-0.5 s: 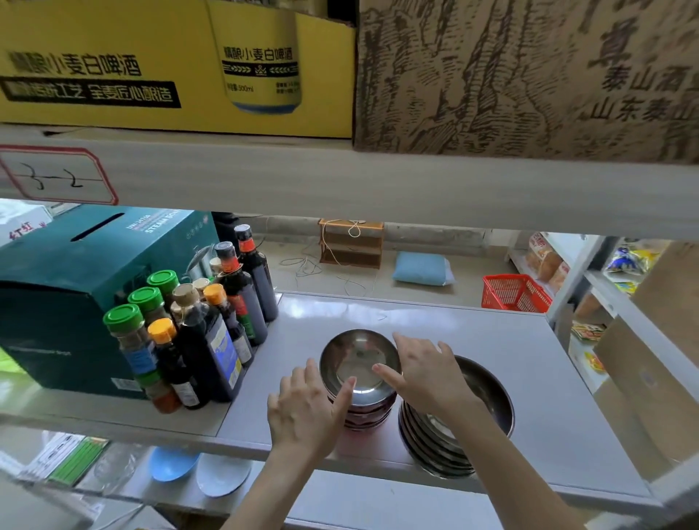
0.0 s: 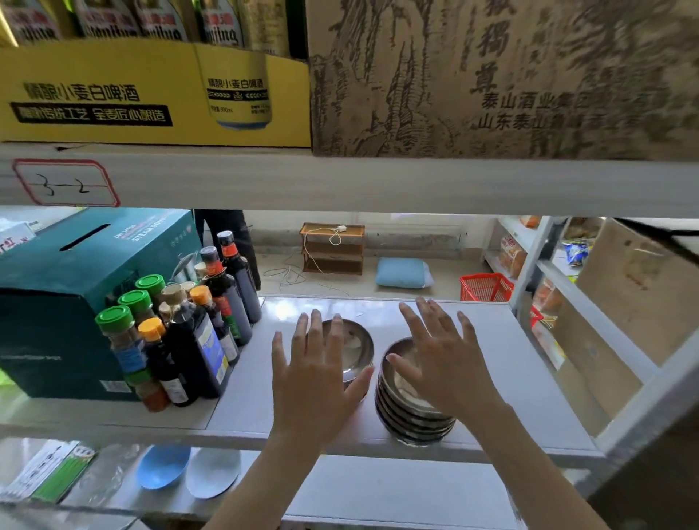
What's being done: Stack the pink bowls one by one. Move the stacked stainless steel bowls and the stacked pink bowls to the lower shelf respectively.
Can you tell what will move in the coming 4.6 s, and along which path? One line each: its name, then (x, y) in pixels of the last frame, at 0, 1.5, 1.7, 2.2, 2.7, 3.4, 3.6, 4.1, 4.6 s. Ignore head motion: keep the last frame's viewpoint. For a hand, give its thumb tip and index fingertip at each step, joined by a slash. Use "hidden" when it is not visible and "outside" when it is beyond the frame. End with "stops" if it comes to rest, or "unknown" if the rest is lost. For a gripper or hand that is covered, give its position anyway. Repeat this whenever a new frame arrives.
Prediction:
stack of stainless steel bowls: (416, 396) (432, 393) (443, 399) (485, 440) outside (440, 505) (431, 485) (429, 462) (422, 471)
left hand: (368, 363)/(333, 328) (408, 394)/(397, 375) (417, 398)/(407, 379) (451, 460)/(431, 427) outside (424, 515)/(416, 496) (427, 501)/(413, 476) (420, 470)/(412, 452) (421, 486)/(394, 464)
right hand: (387, 354)/(401, 305) (465, 384)/(432, 373) (475, 390)/(443, 380) (532, 447)/(491, 418) outside (462, 516)/(447, 492) (445, 490)/(437, 475) (449, 471)/(433, 457) (455, 492)/(469, 455)

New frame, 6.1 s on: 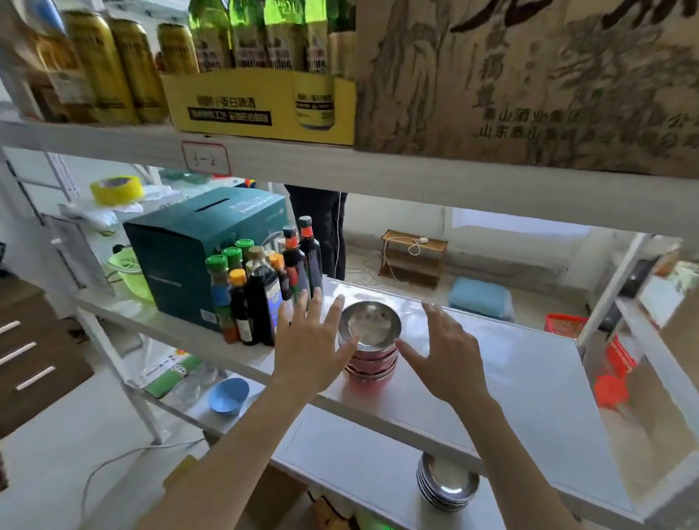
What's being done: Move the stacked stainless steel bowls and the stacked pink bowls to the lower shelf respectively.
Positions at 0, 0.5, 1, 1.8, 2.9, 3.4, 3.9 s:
stack of pink steel-lined bowls: (369, 344) (372, 344) (376, 339) (379, 359) (375, 478) (382, 453) (381, 443)
left hand: (355, 332)/(337, 296) (356, 328)/(349, 325) (359, 316)/(361, 321) (356, 335)/(364, 338) (362, 464)/(363, 460) (372, 442)/(374, 444) (368, 430)/(372, 430)
right hand: (397, 339)/(424, 302) (388, 332)/(398, 331) (392, 330)/(388, 329) (400, 351)/(394, 352) (392, 474)/(383, 473) (399, 452)/(391, 455) (400, 440)/(397, 439)

